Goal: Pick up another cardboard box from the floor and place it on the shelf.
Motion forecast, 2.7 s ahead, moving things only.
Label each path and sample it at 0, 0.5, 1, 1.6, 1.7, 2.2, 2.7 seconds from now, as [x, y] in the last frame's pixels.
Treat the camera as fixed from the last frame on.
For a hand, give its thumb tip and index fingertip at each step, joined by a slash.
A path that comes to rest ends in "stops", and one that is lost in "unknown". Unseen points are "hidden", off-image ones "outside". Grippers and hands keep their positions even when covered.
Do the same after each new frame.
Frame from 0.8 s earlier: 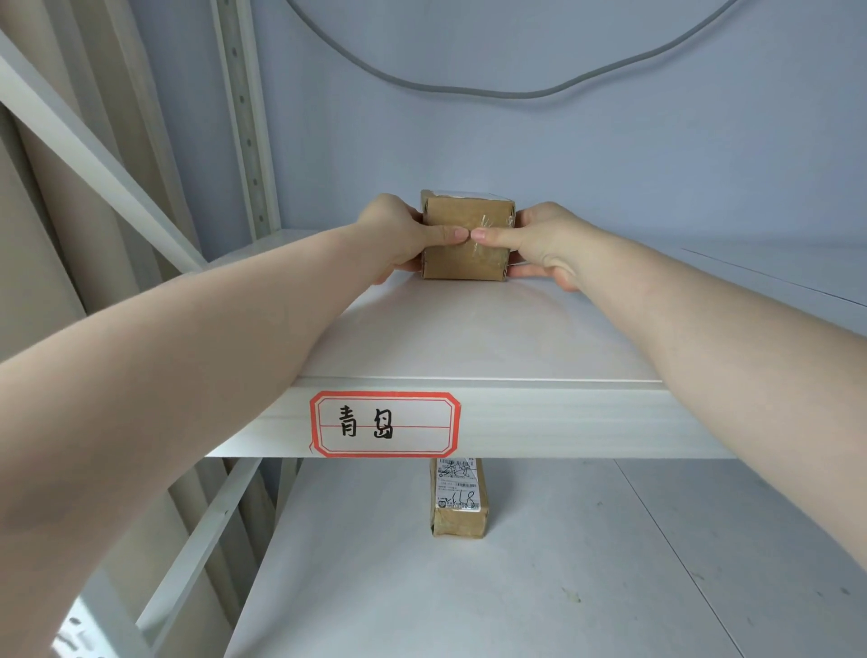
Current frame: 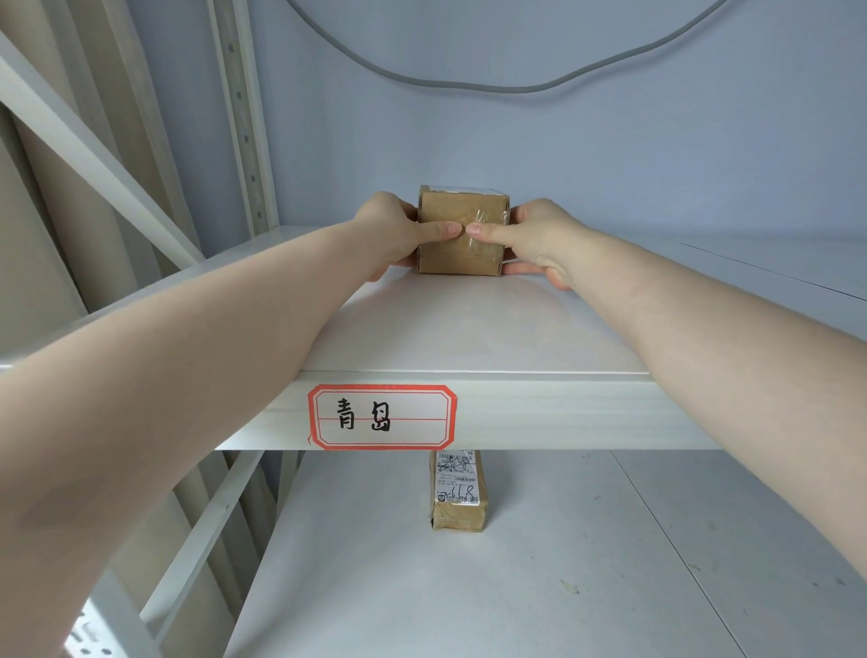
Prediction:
left hand: [468, 228]/[440, 240] [468, 226]/[434, 232] [467, 223]/[423, 218] [467, 223]/[415, 217] [465, 223]/[415, 217] [464, 224]/[414, 215] [463, 210]/[405, 195]
right hand: [463, 229]/[475, 226] [466, 227]/[476, 227] [466, 226]/[474, 226] [467, 226]/[476, 226] [466, 225]/[477, 228] [465, 224]/[478, 227] [466, 217]/[502, 213]

